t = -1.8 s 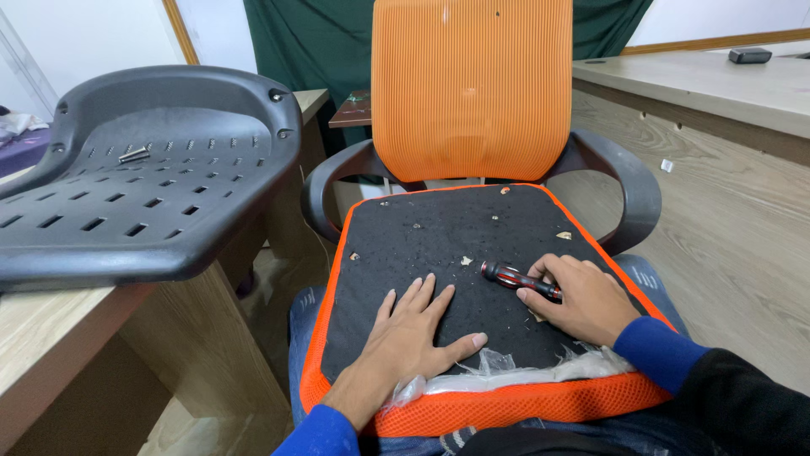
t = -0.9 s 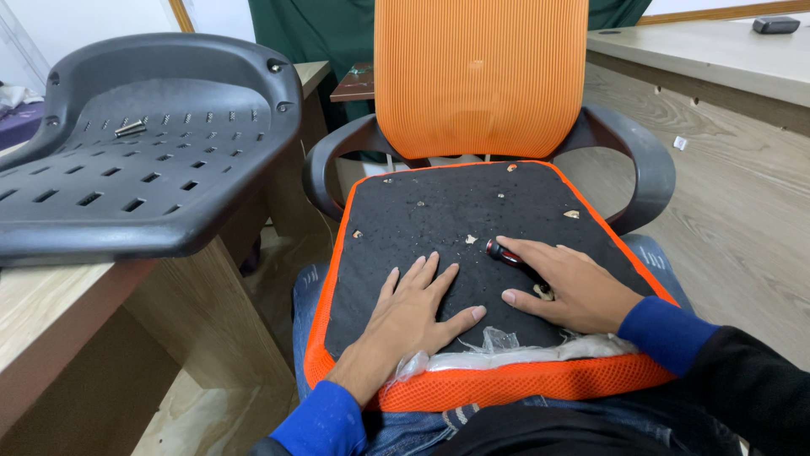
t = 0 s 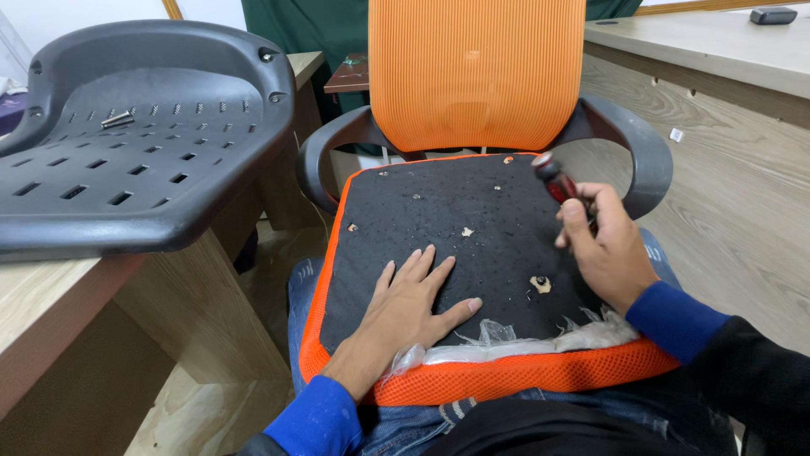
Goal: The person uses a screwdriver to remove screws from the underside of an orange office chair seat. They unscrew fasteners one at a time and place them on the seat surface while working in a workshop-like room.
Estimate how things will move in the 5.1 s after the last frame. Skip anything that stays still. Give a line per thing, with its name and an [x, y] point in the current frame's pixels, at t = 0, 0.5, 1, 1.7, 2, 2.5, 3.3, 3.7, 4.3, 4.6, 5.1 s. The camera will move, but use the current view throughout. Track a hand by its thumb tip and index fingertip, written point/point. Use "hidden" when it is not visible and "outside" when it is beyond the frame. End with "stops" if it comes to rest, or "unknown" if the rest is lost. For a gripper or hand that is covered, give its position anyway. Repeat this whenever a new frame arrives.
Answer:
red and black screwdriver: [573, 206] [600, 209] [602, 201] [586, 198] [581, 201] [599, 204] [589, 198] [590, 202] [573, 202] stops
right hand: [567, 206]/[569, 197] [623, 183]/[590, 185] [634, 166]/[605, 162] [598, 171]/[580, 166] [596, 172]/[573, 171] [612, 184]/[599, 177] [605, 182]/[582, 174] [605, 182]/[583, 177] [595, 180]/[562, 178] [580, 181]/[565, 184] [578, 180]/[559, 184]

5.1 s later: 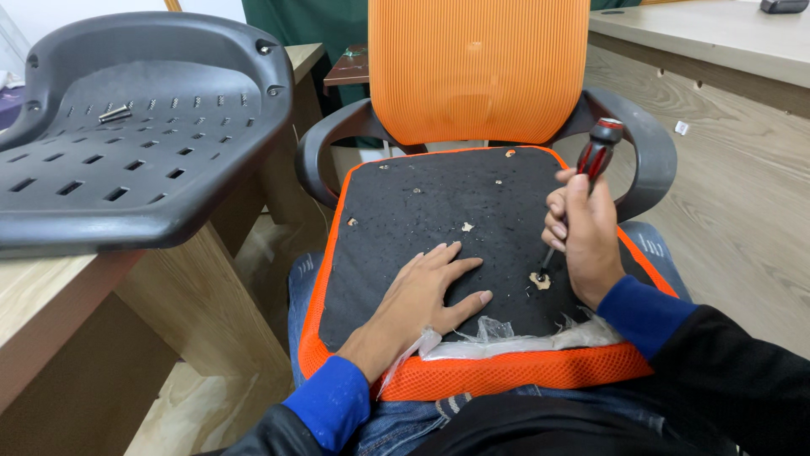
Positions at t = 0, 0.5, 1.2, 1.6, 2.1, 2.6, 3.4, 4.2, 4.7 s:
red and black screwdriver: [578, 195] [573, 196] [562, 195] [558, 194] [559, 196] [563, 194] [556, 196] [560, 195] [562, 194]
right hand: [580, 174]/[560, 177] [573, 181]/[558, 175] [554, 191]/[543, 191] [558, 179]/[547, 177] [556, 184]/[552, 181] [559, 177]/[548, 178] [562, 177]/[537, 184] [579, 168]/[539, 167] [588, 168]/[537, 172]

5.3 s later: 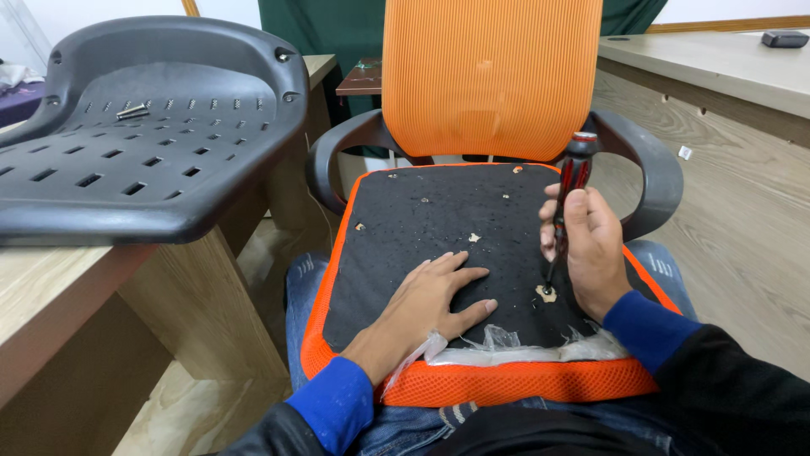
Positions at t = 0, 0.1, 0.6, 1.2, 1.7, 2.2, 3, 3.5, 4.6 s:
left hand: [491, 311]/[482, 273] [490, 310]/[482, 273] [489, 309]/[479, 275] [490, 312]/[480, 275] [490, 313]/[481, 276] [490, 312]/[481, 275] [494, 314]/[447, 257] stops
right hand: [576, 191]/[550, 191] [572, 194]/[561, 193] [590, 186]/[550, 185] [577, 189]/[549, 194] [570, 192]/[556, 192] [593, 187]/[549, 190] [602, 186]/[557, 183] [595, 189]/[549, 190] [569, 194]/[564, 200]

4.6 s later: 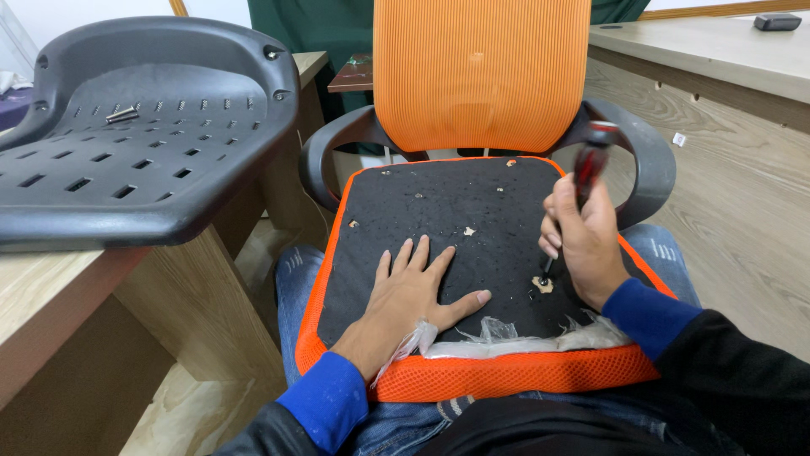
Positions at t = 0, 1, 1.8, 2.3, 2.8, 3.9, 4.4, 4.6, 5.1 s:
right hand: [564, 183]/[560, 189] [605, 166]/[560, 184] [590, 167]/[552, 183] [592, 170]/[551, 187] [607, 164]/[562, 177] [606, 167]/[568, 178] [618, 160]/[562, 184] [615, 160]/[571, 179] [626, 160]/[568, 180]

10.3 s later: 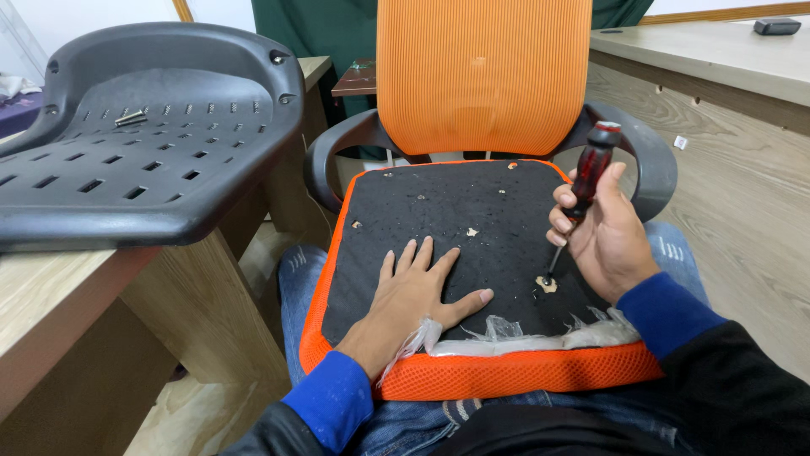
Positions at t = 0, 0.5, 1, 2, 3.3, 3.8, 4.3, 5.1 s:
right hand: [626, 164]/[574, 181] [637, 162]/[579, 182] [632, 163]/[578, 182] [638, 163]/[587, 169] [617, 153]/[569, 168] [622, 153]/[582, 160] [641, 148]/[580, 160] [645, 147]/[594, 158]

